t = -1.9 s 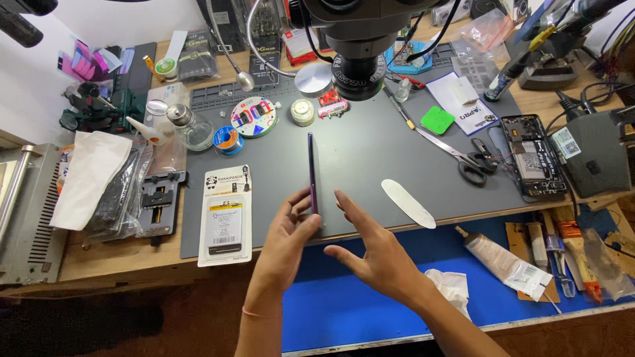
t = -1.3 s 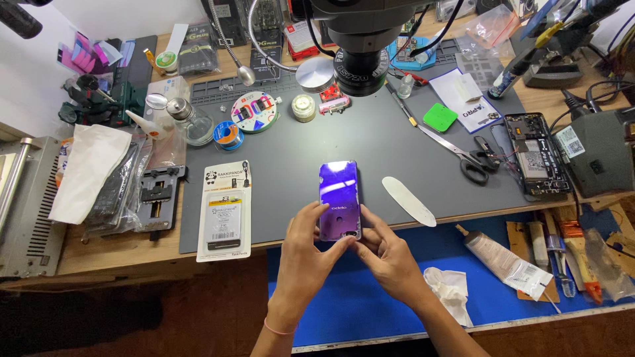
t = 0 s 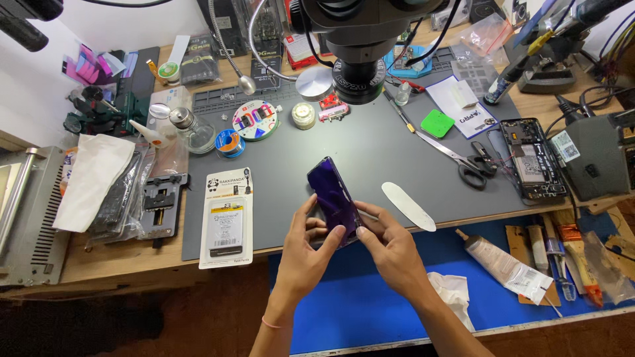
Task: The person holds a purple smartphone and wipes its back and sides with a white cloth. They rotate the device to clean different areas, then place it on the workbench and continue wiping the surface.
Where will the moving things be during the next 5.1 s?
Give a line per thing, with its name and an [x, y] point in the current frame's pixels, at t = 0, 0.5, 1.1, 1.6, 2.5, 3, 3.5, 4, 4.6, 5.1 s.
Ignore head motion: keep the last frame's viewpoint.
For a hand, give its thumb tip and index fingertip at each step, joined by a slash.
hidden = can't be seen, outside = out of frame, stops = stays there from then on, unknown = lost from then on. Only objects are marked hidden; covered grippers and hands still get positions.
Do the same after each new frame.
purple smartphone: [334, 198] [337, 191] [337, 186] [322, 184] [325, 184] [328, 182] [330, 177] [314, 200] stops
flat white oblong pry tool: [409, 206] [409, 206] [409, 206] [400, 199] [368, 210] [372, 206] [380, 201] [352, 223] [345, 219] [343, 215]
left hand: [340, 229]/[317, 196] [353, 217]/[310, 160] [350, 212]/[311, 155] [337, 206]/[296, 160] [361, 217]/[307, 158] [360, 216]/[311, 155] [345, 199]/[282, 153] [285, 172]/[297, 150] [288, 175]/[303, 158] [286, 177]/[299, 159]
right hand: [358, 230]/[352, 203] [358, 228]/[351, 200] [356, 223]/[349, 194] [386, 198]/[396, 188] [355, 207]/[365, 211] [353, 200]/[358, 202] [360, 192]/[361, 195] [340, 205]/[347, 226] stops

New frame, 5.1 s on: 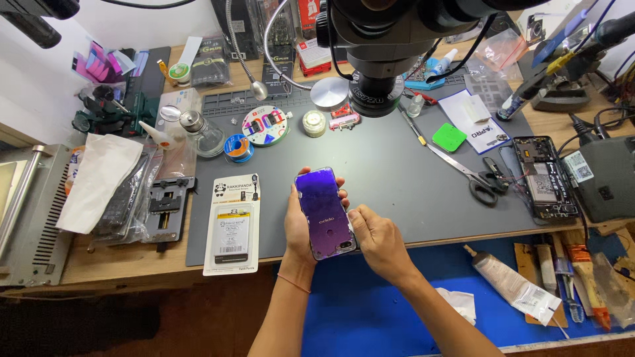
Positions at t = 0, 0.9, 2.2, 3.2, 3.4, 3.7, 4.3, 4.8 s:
purple smartphone: [325, 213] [325, 214] [327, 219] [324, 216] [322, 214] [324, 211] [328, 213] [342, 222]
flat white oblong pry tool: [352, 227] [351, 224] [354, 228] [396, 197] [396, 196] [408, 203] stops
left hand: [295, 185]/[309, 168] [294, 187]/[311, 169] [298, 189]/[313, 173] [287, 190]/[303, 173] [282, 192]/[298, 171] [290, 193]/[298, 171] [300, 196]/[300, 177] [324, 212]/[318, 188]
right hand: [352, 212]/[358, 236] [353, 213]/[357, 234] [354, 217]/[362, 239] [375, 184]/[393, 190] [374, 188]/[389, 189] [334, 242]/[337, 210] [352, 225]/[345, 212] [351, 224]/[340, 210]

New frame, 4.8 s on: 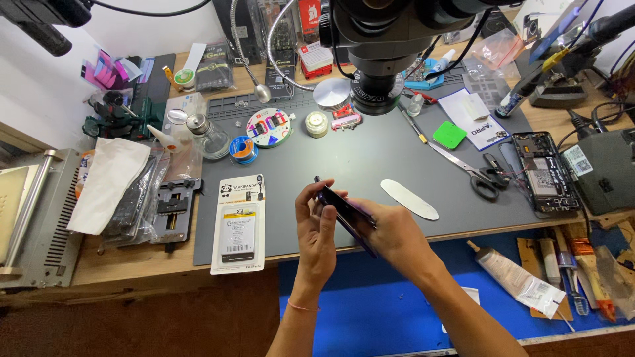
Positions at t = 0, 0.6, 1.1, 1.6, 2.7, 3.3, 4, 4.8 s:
purple smartphone: [346, 217] [344, 219] [333, 216] [333, 213] [335, 214] [334, 210] [347, 210] [346, 218]
left hand: [328, 207]/[322, 184] [322, 206]/[312, 184] [294, 202]/[298, 185] [292, 194]/[301, 178] [291, 195]/[303, 182] [327, 217]/[301, 178] [357, 213]/[327, 184] [358, 221]/[324, 192]
right hand: [355, 220]/[344, 207] [355, 219]/[344, 211] [363, 229]/[355, 214] [367, 223]/[358, 214] [370, 222]/[362, 214] [372, 217]/[362, 208] [356, 220]/[347, 196] [359, 221]/[347, 203]

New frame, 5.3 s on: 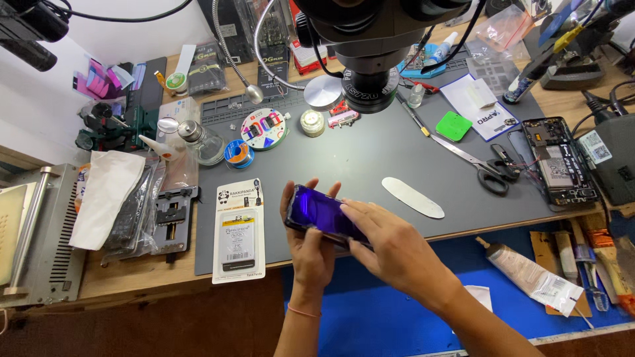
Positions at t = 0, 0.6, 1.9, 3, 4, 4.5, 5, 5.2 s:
purple smartphone: [331, 216] [341, 214] [329, 217] [340, 208] [339, 211] [329, 208] [327, 199] [326, 199]
flat white oblong pry tool: [413, 197] [413, 197] [413, 197] [407, 194] [368, 216] [370, 229] [386, 218] [398, 202]
left hand: [325, 224]/[292, 184] [356, 222]/[323, 184] [318, 218]/[317, 184] [326, 181]/[318, 172] [352, 251]/[337, 204] [334, 232]/[326, 201] [328, 203]/[310, 176] [324, 202]/[307, 176]
right hand: [351, 242]/[342, 205] [348, 227]/[341, 193] [348, 239]/[336, 201] [401, 191]/[394, 191] [362, 206]/[364, 217] [352, 199]/[360, 209] [368, 192]/[368, 197] [385, 185]/[384, 191]

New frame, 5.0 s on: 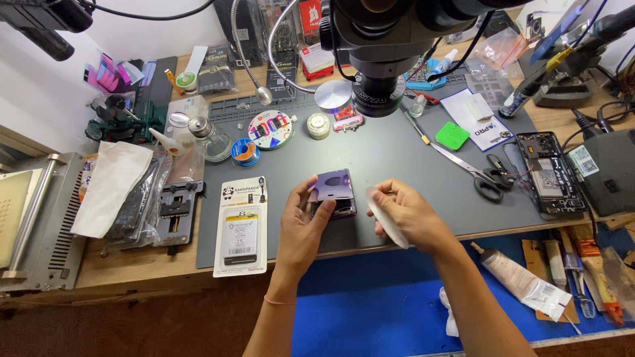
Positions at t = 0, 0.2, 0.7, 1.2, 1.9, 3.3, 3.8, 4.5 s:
flat white oblong pry tool: [387, 218] [399, 203] [397, 200] [382, 199] [377, 195] [362, 212] [375, 205] [369, 192]
left hand: [334, 199]/[317, 174] [331, 198]/[314, 173] [344, 193]/[322, 172] [348, 193]/[325, 171] [347, 195]/[325, 172] [346, 209]/[325, 179] [349, 196]/[328, 171] [355, 204]/[310, 178]
right hand: [371, 191]/[370, 197] [388, 186]/[386, 192] [396, 184]/[397, 188] [393, 199]/[385, 200] [384, 192]/[380, 192] [370, 207]/[365, 210] [386, 206]/[377, 205] [373, 197]/[370, 193]

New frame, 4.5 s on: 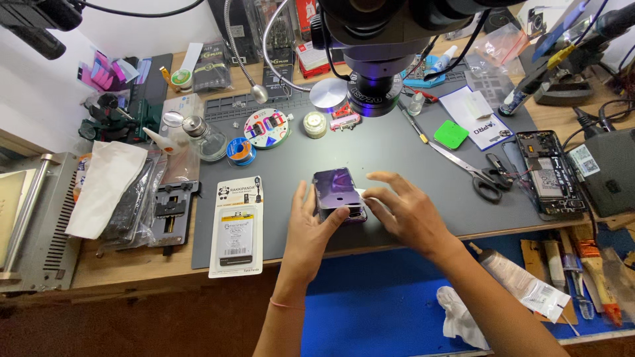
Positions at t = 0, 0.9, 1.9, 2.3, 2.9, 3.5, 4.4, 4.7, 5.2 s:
purple smartphone: [338, 195] [350, 222] [331, 223] [335, 225] [332, 234] [340, 231] [338, 234] [337, 236] [325, 228]
flat white oblong pry tool: [363, 194] [386, 233] [353, 216] [353, 211] [357, 229] [357, 217] [359, 222] [359, 222] [362, 198]
left hand: [349, 205]/[305, 179] [339, 243]/[338, 212] [296, 178]/[326, 172] [297, 180]/[326, 174] [301, 181]/[336, 180] [304, 182]/[337, 179] [313, 180]/[348, 180] [313, 181]/[347, 183] [287, 187]/[312, 179]
right hand: [368, 198]/[365, 194] [375, 220]/[388, 233] [351, 207]/[357, 226] [356, 203]/[359, 222] [353, 217]/[361, 229] [358, 206]/[362, 225] [356, 210]/[364, 229] [358, 210]/[363, 228] [363, 220]/[357, 218]

